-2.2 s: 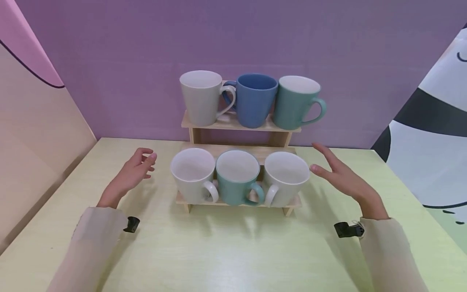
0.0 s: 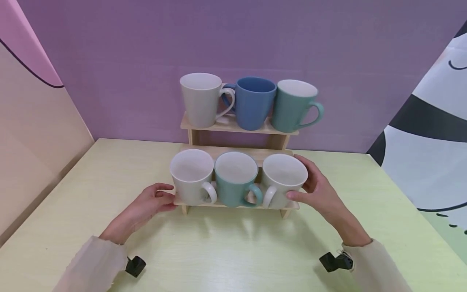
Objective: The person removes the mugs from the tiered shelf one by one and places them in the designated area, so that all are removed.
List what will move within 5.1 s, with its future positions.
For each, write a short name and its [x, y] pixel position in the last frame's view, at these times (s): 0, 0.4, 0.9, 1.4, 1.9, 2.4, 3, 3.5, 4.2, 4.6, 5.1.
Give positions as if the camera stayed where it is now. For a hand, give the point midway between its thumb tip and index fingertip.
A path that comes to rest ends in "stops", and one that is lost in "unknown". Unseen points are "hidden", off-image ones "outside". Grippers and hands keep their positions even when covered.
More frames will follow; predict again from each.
white ceramic mug: [283, 181] [283, 180] [283, 180] [283, 181] [282, 181] [283, 180] [283, 182] [285, 185] [297, 186] [305, 187] [320, 185]

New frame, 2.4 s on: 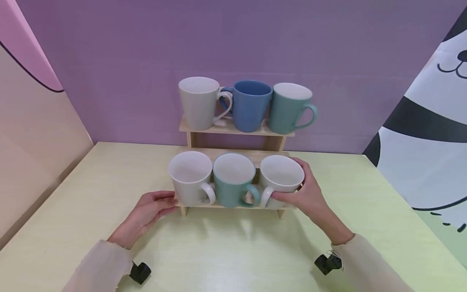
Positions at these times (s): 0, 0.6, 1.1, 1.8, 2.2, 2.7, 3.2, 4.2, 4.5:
white ceramic mug: [280, 182] [281, 183] [282, 186] [294, 187] [303, 188] [317, 186] [327, 184] [324, 169] [319, 166]
right hand: [288, 175] [290, 176] [290, 177] [301, 179] [310, 180] [324, 179] [334, 176] [330, 162] [326, 159]

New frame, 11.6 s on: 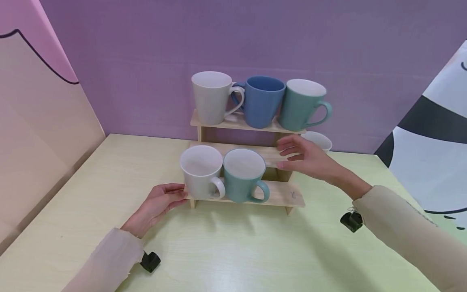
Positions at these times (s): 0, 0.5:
right hand: [284, 153] [271, 157]

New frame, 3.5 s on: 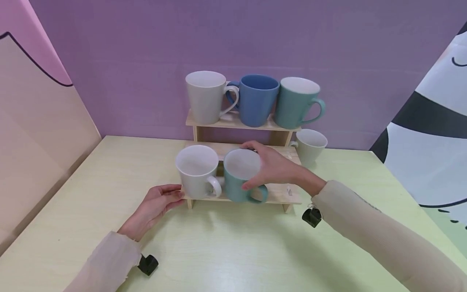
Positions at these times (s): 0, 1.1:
teal mug with white interior: [243, 175] [276, 175]
right hand: [250, 166] [282, 166]

